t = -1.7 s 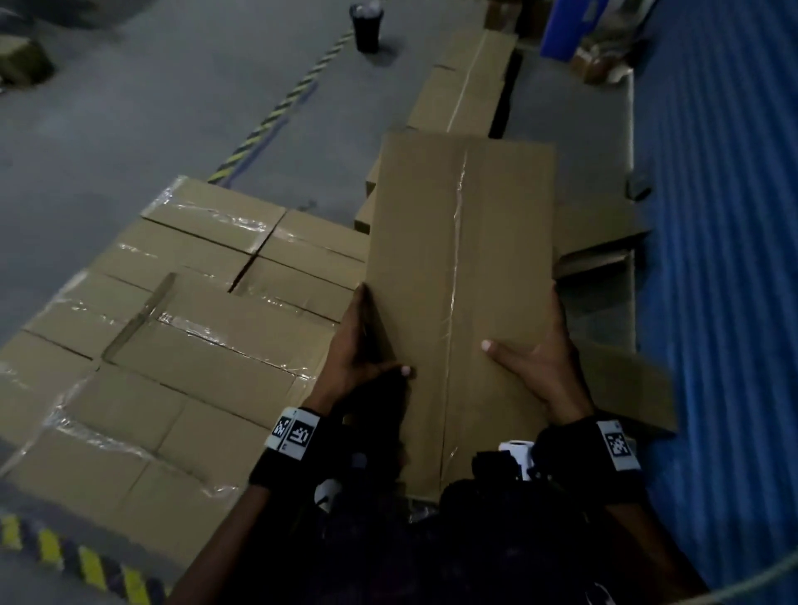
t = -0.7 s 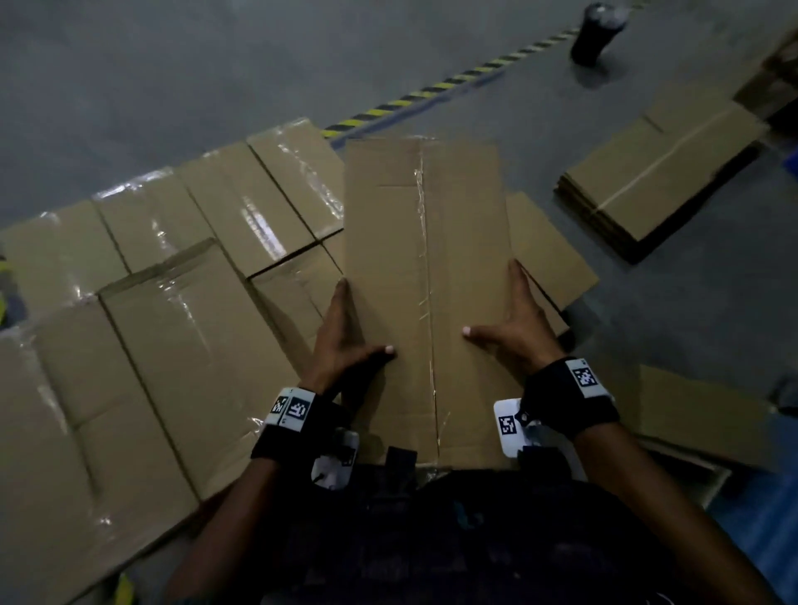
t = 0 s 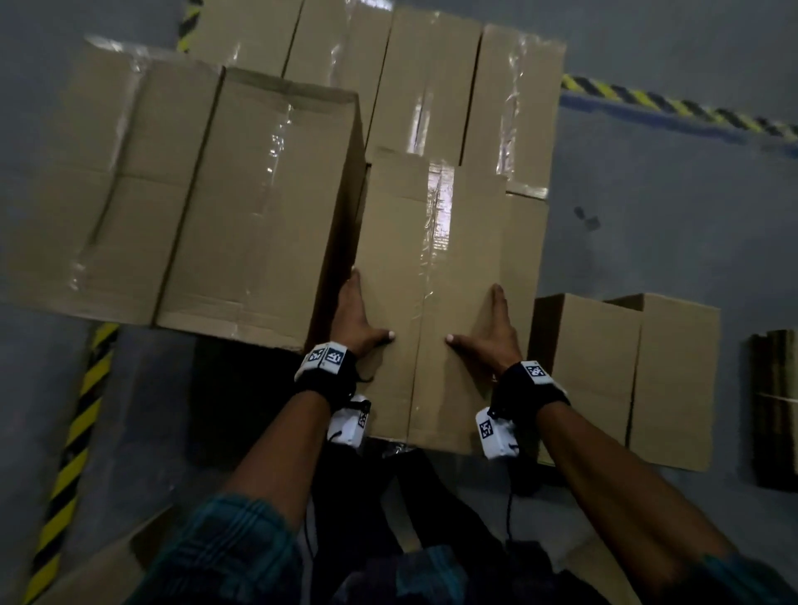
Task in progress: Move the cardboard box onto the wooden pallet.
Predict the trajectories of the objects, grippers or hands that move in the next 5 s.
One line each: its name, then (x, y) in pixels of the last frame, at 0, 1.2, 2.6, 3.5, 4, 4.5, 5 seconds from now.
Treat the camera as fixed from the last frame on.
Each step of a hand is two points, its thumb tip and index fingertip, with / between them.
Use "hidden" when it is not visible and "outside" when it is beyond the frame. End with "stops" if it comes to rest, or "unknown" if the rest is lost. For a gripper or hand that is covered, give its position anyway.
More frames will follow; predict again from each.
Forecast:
taped brown cardboard box: (428, 299) (407, 269) (406, 240) (442, 286) stops
left hand: (396, 335)/(348, 269) (358, 407)/(372, 332) (302, 354)/(327, 300) (343, 382)/(365, 342) (543, 562)/(566, 521) (664, 571)/(668, 531) (657, 495)/(658, 470)
right hand: (445, 337)/(500, 284) (435, 421)/(461, 341) (420, 389)/(453, 326) (418, 426)/(469, 395) outside outside (753, 549)/(777, 535)

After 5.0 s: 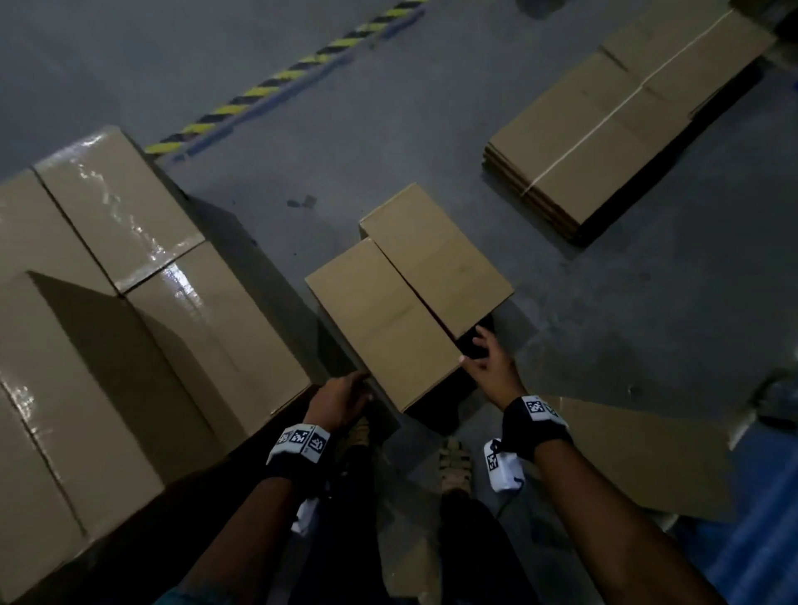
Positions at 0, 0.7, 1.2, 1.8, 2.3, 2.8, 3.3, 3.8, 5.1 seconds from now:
taped brown cardboard box: (382, 324) (384, 326) (379, 313) (366, 306) (370, 314) (376, 319) (383, 327) (392, 347) (385, 329)
left hand: (369, 395)/(367, 372) (403, 385)/(376, 367) (397, 380)/(366, 355) (391, 358)/(370, 340) (389, 363)/(374, 342) (395, 382)/(362, 367) (384, 386)/(349, 354) (383, 381)/(347, 354) (394, 411)/(290, 352)
right hand: (462, 358)/(477, 328) (433, 362)/(448, 350) (426, 349)/(452, 334) (427, 347)/(428, 341) (409, 361)/(416, 340) (441, 347)/(438, 325) (415, 354)/(425, 328) (418, 367)/(429, 330) (443, 353)/(461, 266)

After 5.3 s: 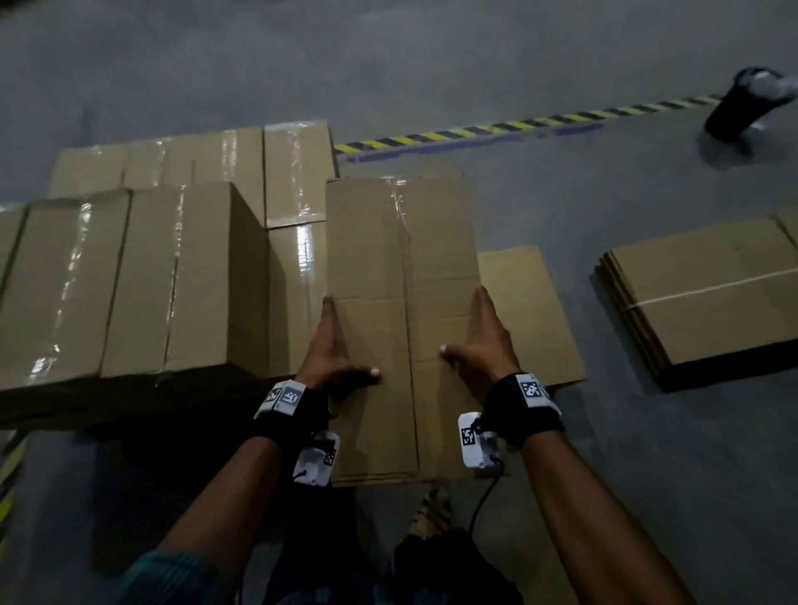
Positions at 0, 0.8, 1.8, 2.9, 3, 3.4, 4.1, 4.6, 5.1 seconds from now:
taped brown cardboard box: (407, 327) (331, 294) (315, 289) (309, 277) (309, 277) (311, 277) (294, 281) stops
left hand: (381, 376)/(325, 294) (274, 292)/(240, 244) (267, 304)/(247, 267) (234, 365)/(243, 305) (231, 362)/(242, 305) (228, 345)/(241, 304) (300, 287)/(302, 266) (446, 276)/(445, 255) (510, 284)/(505, 271)
right hand: (440, 352)/(481, 286) (324, 278)/(357, 236) (313, 289)/(339, 250) (318, 356)/(328, 296) (316, 355)/(327, 295) (313, 354)/(327, 293) (353, 284)/(393, 249) (522, 311)/(565, 285) (586, 296)/(609, 276)

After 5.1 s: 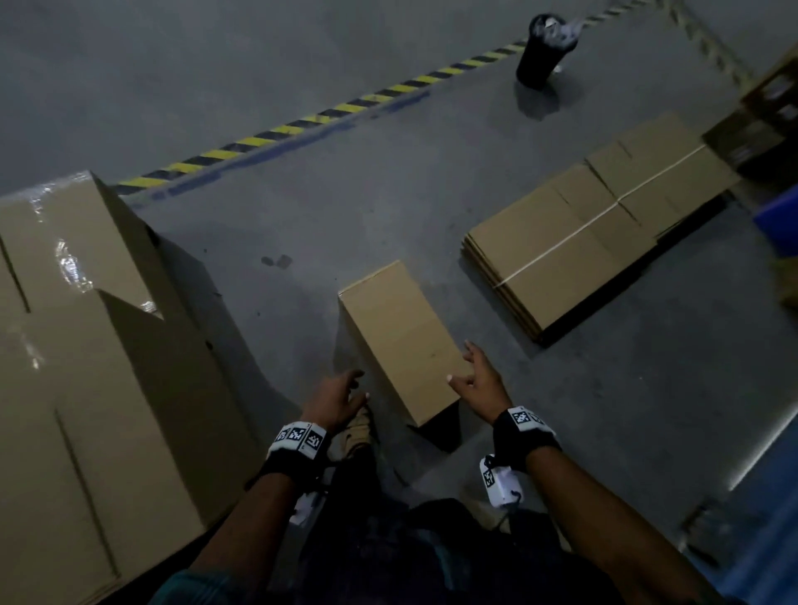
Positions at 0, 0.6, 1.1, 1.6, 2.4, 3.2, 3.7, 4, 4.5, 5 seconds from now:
taped brown cardboard box: (401, 343) (401, 343) (401, 343) (399, 338) (424, 331) (431, 332) (436, 334) (436, 329) (398, 328) (293, 253)
left hand: (369, 394)/(361, 371) (401, 377)/(385, 358) (422, 409)/(394, 395) (423, 397)/(387, 398) (427, 372)/(428, 371) (421, 355)/(404, 357) (439, 350)/(400, 324) (440, 354)/(394, 319) (408, 382)/(316, 330) (305, 323)/(145, 269)
right hand: (449, 377)/(466, 342) (470, 329)/(477, 314) (458, 384)/(463, 364) (453, 391)/(459, 368) (456, 370)/(466, 354) (468, 359)/(472, 349) (458, 344)/(474, 310) (463, 343)/(480, 301) (448, 351)/(467, 266) (357, 271)/(363, 160)

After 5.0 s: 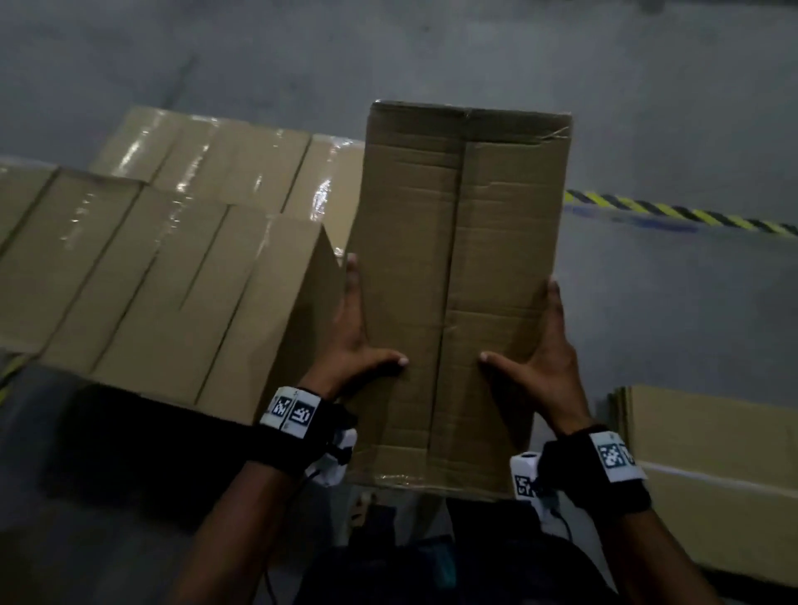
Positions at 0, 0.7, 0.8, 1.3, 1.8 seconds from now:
taped brown cardboard box: (449, 299) (461, 120) (454, 96) (414, 6) outside
left hand: (412, 360)/(350, 251) (463, 149)/(369, 73) (459, 123)/(368, 48) (428, 22)/outside outside
right hand: (482, 355)/(558, 276) (520, 95)/outside (508, 70)/outside outside outside

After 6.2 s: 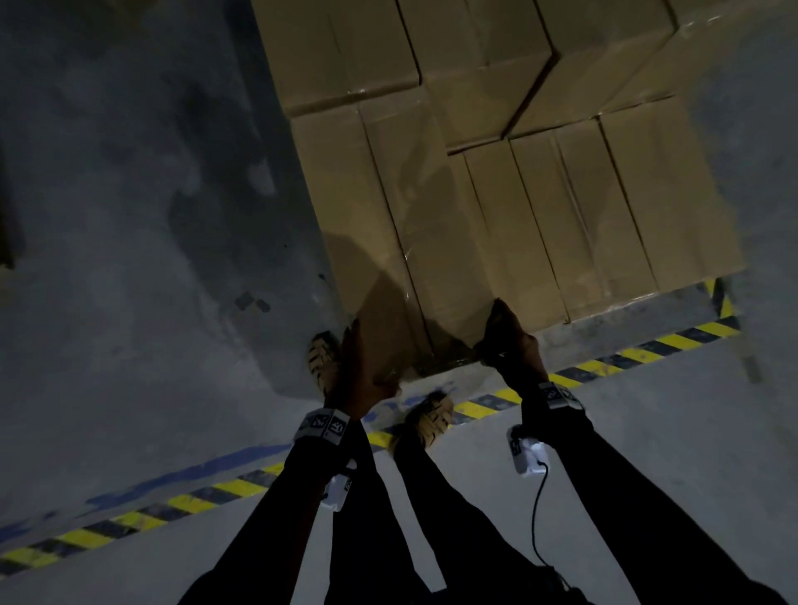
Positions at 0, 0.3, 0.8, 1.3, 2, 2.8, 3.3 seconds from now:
left hand: (407, 379)/(361, 319) (402, 387)/(364, 334) (389, 389)/(363, 339) (368, 384)/(344, 323) outside outside outside
right hand: (505, 327)/(500, 326) (487, 369)/(503, 309) (479, 376)/(508, 331) (451, 357)/(478, 305) outside outside outside

